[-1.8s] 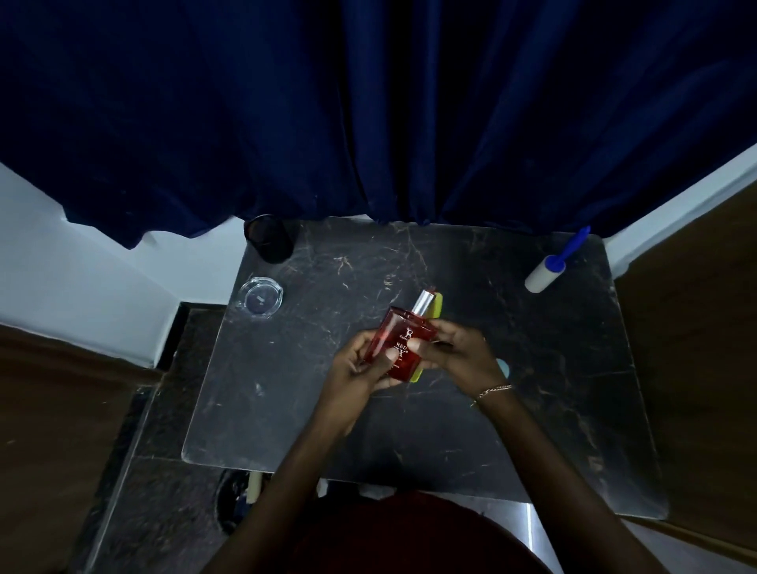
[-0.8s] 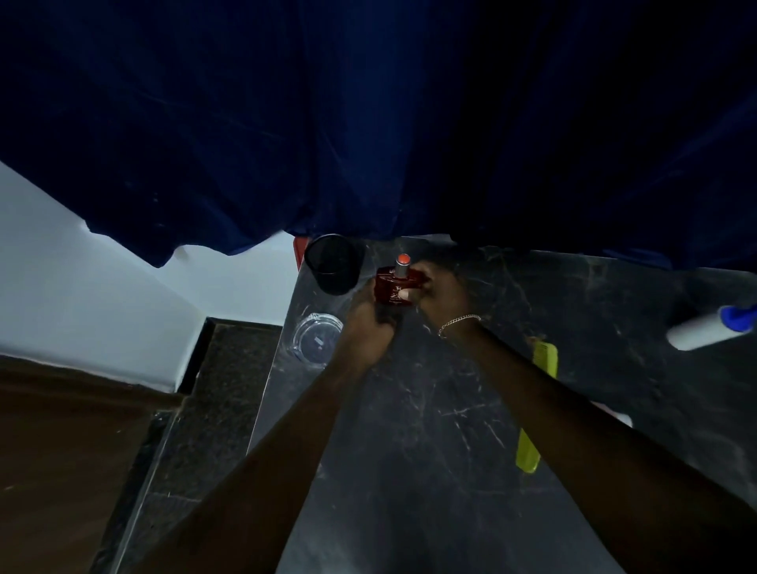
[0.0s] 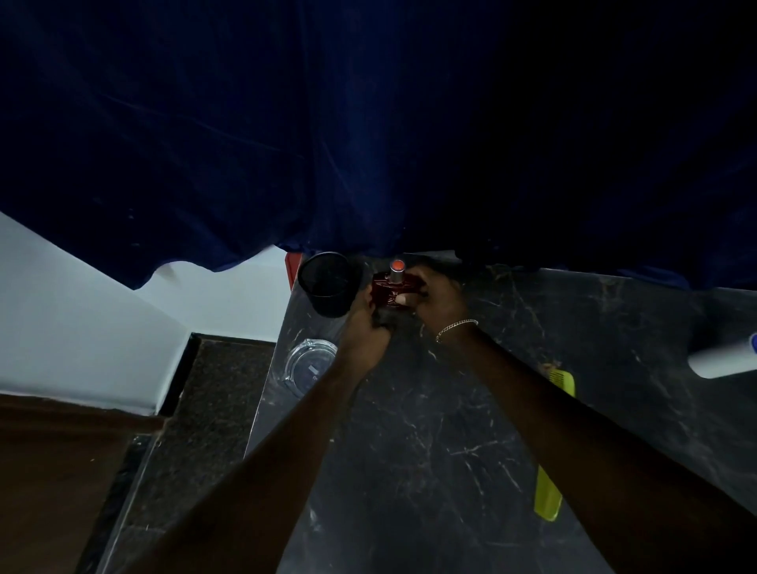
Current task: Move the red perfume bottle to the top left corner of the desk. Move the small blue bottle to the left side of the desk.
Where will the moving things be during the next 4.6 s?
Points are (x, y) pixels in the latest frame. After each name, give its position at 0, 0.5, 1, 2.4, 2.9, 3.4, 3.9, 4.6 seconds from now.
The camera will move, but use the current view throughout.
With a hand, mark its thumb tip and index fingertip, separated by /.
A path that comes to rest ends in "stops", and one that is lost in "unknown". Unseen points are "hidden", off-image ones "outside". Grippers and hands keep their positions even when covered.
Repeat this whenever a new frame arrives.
small light blue bottle: (681, 515) (681, 515) (681, 515) (642, 518) (477, 429) (402, 342) (388, 343) (386, 343)
left hand: (392, 330)/(386, 286) (401, 337)/(396, 312) (485, 445)/(461, 384) (631, 533)/(621, 516) (457, 449)/(458, 431) (389, 381)/(391, 344) (378, 378)/(378, 344) (383, 420)/(363, 370)
right hand: (400, 302)/(400, 282) (418, 324)/(427, 283) (506, 454)/(525, 404) (631, 536)/(657, 531) (464, 454)/(482, 432) (393, 358)/(406, 328) (382, 354)/(391, 334) (413, 416)/(439, 365)

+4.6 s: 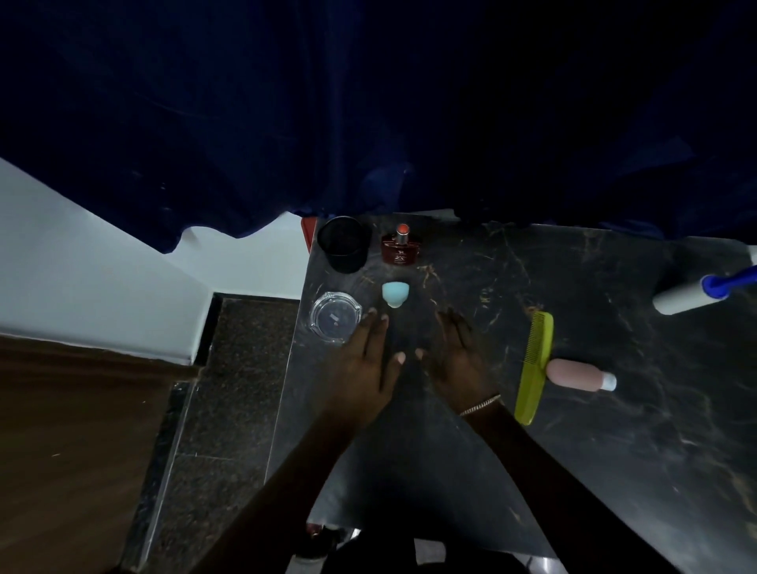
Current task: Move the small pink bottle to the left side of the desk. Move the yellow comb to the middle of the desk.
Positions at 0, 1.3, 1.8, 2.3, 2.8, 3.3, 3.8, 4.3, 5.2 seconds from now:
small pink bottle: (580, 375) (584, 380) (575, 391) (457, 366) (405, 335) (396, 337) stops
left hand: (397, 354)/(380, 317) (599, 419)/(587, 379) (573, 410)/(550, 383) (451, 382)/(442, 363) (393, 352)/(394, 330) (381, 360)/(380, 333) (385, 363)/(378, 341) (384, 370)/(370, 345) (517, 397)/(520, 379)
right hand: (420, 351)/(441, 312) (599, 397)/(601, 363) (573, 418)/(591, 396) (458, 387)/(473, 375) (414, 346)/(414, 330) (402, 344)/(400, 326) (399, 355)/(397, 336) (404, 358)/(406, 326) (531, 390)/(554, 375)

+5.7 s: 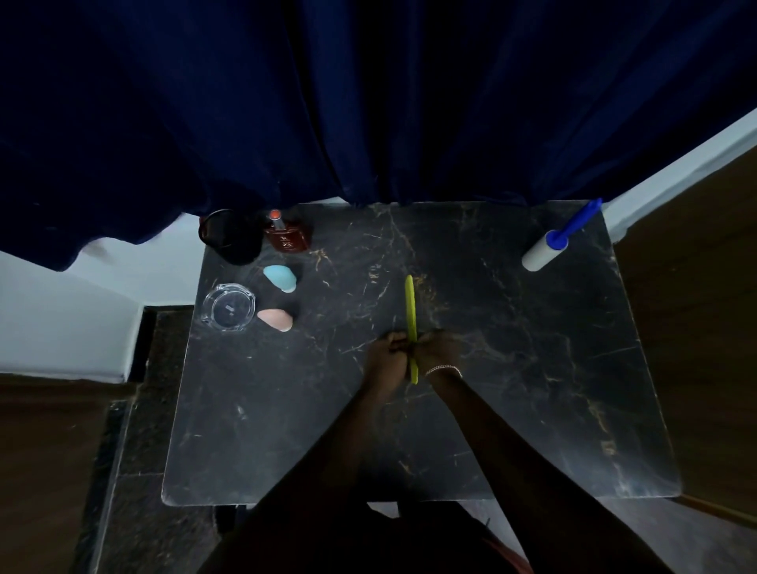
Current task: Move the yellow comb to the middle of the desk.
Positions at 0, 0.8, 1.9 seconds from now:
yellow comb: (412, 328) (353, 316) (327, 283)
left hand: (403, 359)/(416, 343) (350, 332)/(353, 322) (337, 297)/(328, 289)
right hand: (410, 347)/(416, 347) (365, 335)/(367, 331) (336, 297)/(337, 303)

